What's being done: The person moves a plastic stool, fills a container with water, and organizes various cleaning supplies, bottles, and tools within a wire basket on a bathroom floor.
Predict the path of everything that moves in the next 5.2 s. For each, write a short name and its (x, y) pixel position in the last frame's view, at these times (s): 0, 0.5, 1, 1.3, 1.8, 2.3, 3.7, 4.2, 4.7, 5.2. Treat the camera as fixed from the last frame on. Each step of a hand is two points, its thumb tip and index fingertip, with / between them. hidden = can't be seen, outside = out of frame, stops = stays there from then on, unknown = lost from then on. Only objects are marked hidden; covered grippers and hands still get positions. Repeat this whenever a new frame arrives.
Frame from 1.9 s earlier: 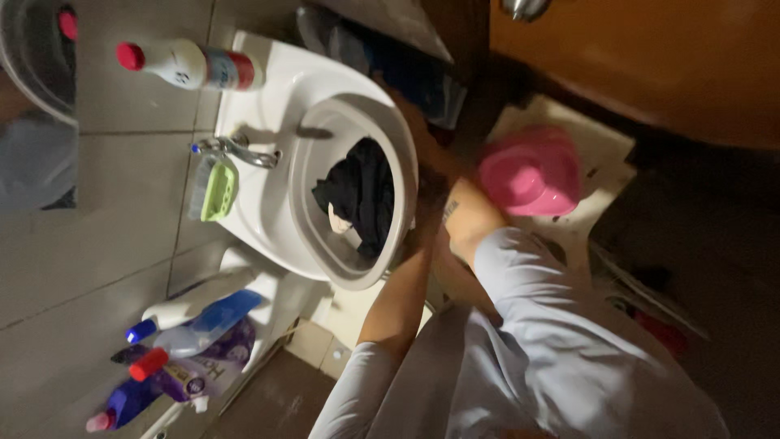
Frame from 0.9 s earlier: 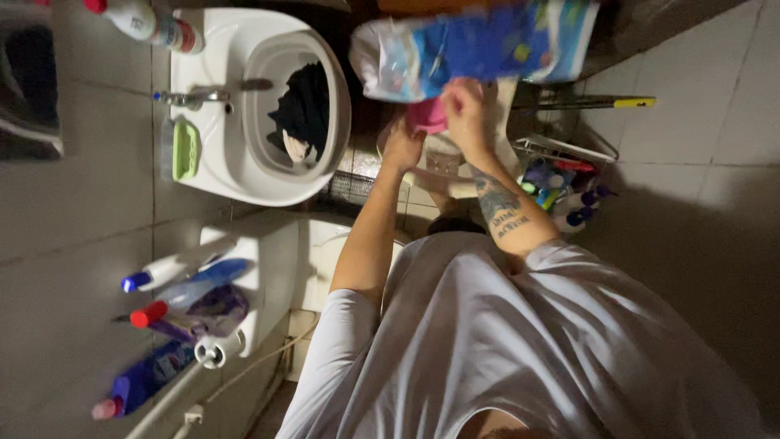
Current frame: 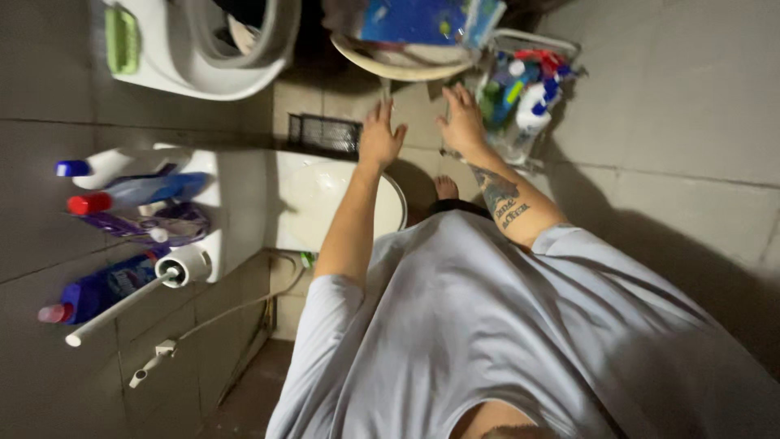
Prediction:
left hand: (405, 130)/(389, 101) (425, 124)/(411, 94) (389, 186)/(367, 170) (362, 263)/(342, 262) (358, 366)/(344, 368) (348, 397)/(338, 400) (277, 410)/(266, 411) (290, 364)/(275, 359) (337, 307)/(319, 294) (359, 251)/(345, 233)
right hand: (438, 121)/(447, 92) (432, 84)/(454, 59) (413, 133)/(415, 124) (376, 237)/(370, 226) (351, 336)/(344, 325) (342, 367)/(335, 359) (282, 382)/(279, 373) (303, 346)/(301, 333) (370, 277)/(370, 264) (403, 233)/(405, 220)

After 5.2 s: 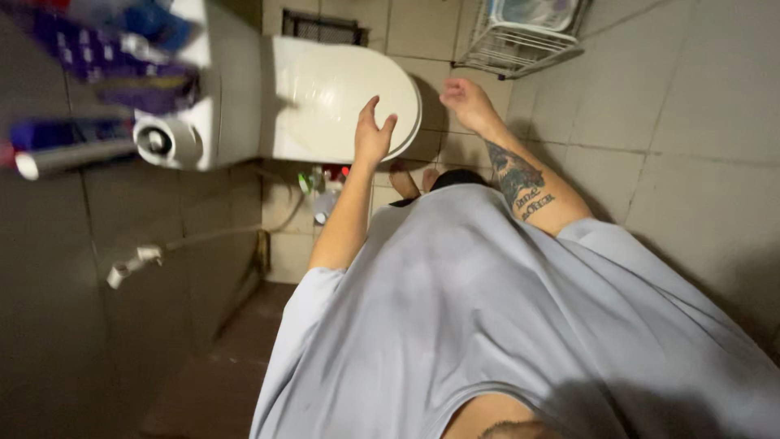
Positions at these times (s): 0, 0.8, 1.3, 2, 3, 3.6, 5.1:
long-handled floor squeegee: outside outside outside outside outside (434, 78) (308, 287)
left hand: (394, 117)/(376, 97) outside outside outside (546, 80)/(600, 45) (472, 156)/(467, 110) (331, 274)/(301, 267)
right hand: (445, 97)/(446, 83) outside outside outside outside (484, 171)/(483, 174) (381, 270)/(388, 257)

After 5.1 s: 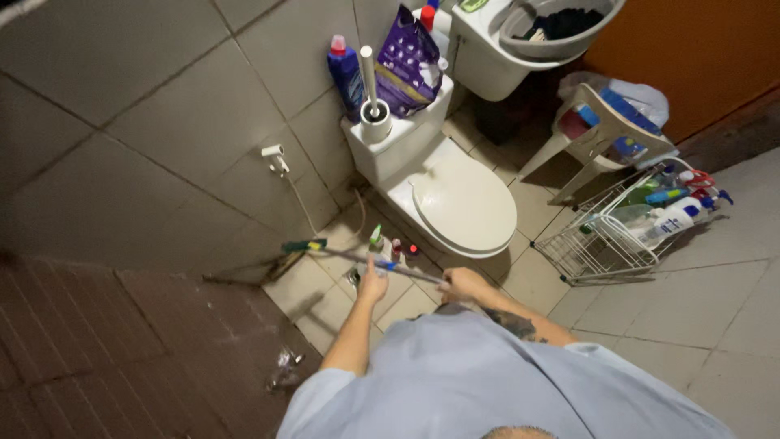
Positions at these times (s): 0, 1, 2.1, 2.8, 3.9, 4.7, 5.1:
long-handled floor squeegee: (372, 261) (407, 266) (360, 295) (335, 278) (346, 256) (391, 284) (385, 282)
left hand: (388, 271)/(368, 251) (389, 299)/(359, 287) (347, 316)/(325, 310) (353, 318)/(332, 312) (359, 299)/(340, 289) (383, 308)/(365, 297) (398, 314)/(387, 302)
right hand: (438, 288)/(446, 286) (454, 277)/(457, 273) (395, 302)/(400, 293) (382, 305)/(382, 296) (375, 285)/(374, 277) (427, 315)/(425, 314) (410, 309)/(408, 305)

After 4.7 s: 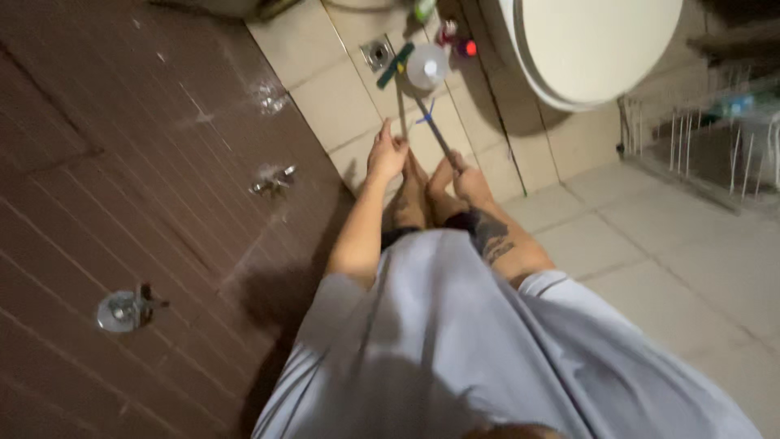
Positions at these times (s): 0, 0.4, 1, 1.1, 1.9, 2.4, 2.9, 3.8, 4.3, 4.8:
long-handled floor squeegee: (427, 116) (420, 114) (338, 115) (321, 113) (255, 49) stops
white wire basket cart: (707, 134) (707, 134) (707, 134) (707, 134) (707, 134) (707, 134) (707, 134) (707, 134) (707, 134) (737, 143)
left hand: (405, 144)/(384, 118) (421, 160)/(412, 137) (306, 142)/(310, 133) (286, 139)/(289, 133) (403, 143)/(400, 120) (455, 153)/(450, 128) (513, 151)/(518, 107) (633, 144)/(662, 103) (724, 155)/(758, 116) (765, 161)/outside
right hand: (454, 168)/(453, 163) (440, 160)/(437, 150) (355, 163)/(358, 151) (343, 157)/(348, 143) (444, 153)/(453, 141) (499, 163)/(507, 151) (556, 180)/(566, 166) (640, 196)/(653, 191) (749, 186)/(762, 185) (752, 165)/(763, 162)

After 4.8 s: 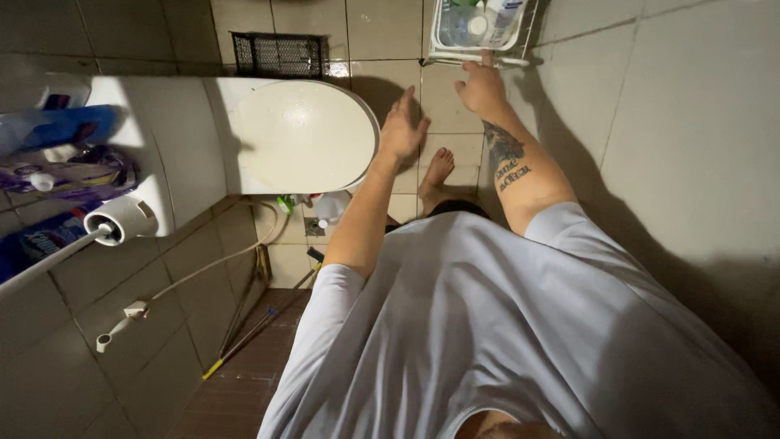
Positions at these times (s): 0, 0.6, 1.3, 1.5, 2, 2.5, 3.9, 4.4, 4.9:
white wire basket cart: (478, 27) (491, 89) (478, 135) (476, 126) stops
white bottle with blue pump: (503, 17) (503, 17) (503, 17) (503, 17) (503, 17) (499, 135) (505, 172) (502, 153) (337, 141)
white bottle with blue pump: hidden hidden (510, 121) (510, 121) (510, 121) (506, 154) (518, 188) (538, 185) (394, 152)
left hand: (427, 120)/(409, 86) (431, 147)/(421, 112) (428, 182)/(430, 152) (439, 180)/(444, 149) (465, 171)/(477, 148) (461, 169)/(471, 143) (495, 183)/(509, 161) (498, 166)/(514, 149) (326, 155)/(315, 140)
right hand: (460, 84)/(468, 66) (471, 144)/(481, 144) (484, 193)/(490, 191) (483, 181)/(488, 177) (498, 144)/(540, 127) (506, 146)/(516, 134) (502, 191)/(536, 177) (536, 187)/(557, 177) (394, 163)/(403, 142)

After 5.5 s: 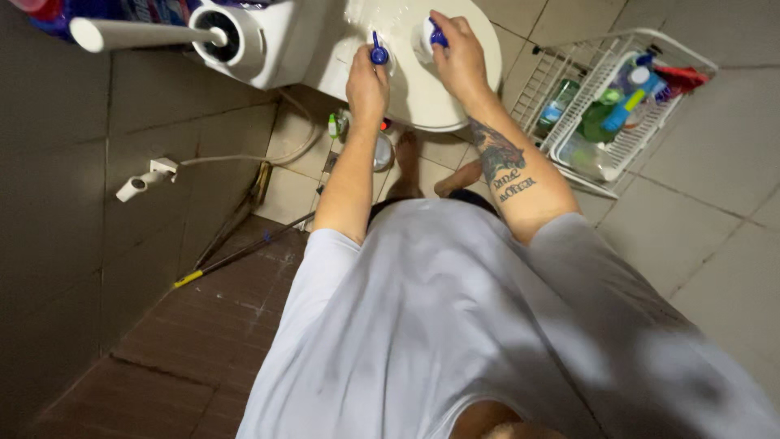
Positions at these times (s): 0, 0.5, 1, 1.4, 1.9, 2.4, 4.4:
white bottle with blue pump: (380, 59) (384, 48) (358, 52) (375, 57) (380, 47) (379, 59) (379, 59)
white bottle with blue pump: (430, 39) (410, 35) (423, 52) (430, 51) (412, 49) stops
clear plastic bottle: (589, 159) (589, 159) (589, 159) (589, 159) (589, 159) (589, 159) (491, 119)
left hand: (379, 59)/(372, 46) (393, 51)/(376, 36) (362, 47)/(343, 39) (376, 59)/(364, 47) (388, 61)/(364, 35) (407, 89)/(368, 77) (497, 151)/(480, 105)
right hand: (436, 47)/(435, 13) (413, 44)/(412, 17) (437, 25)/(447, 9) (431, 41)/(439, 25) (417, 55)/(425, 23) (476, 104)/(489, 79) (534, 89)/(551, 89)

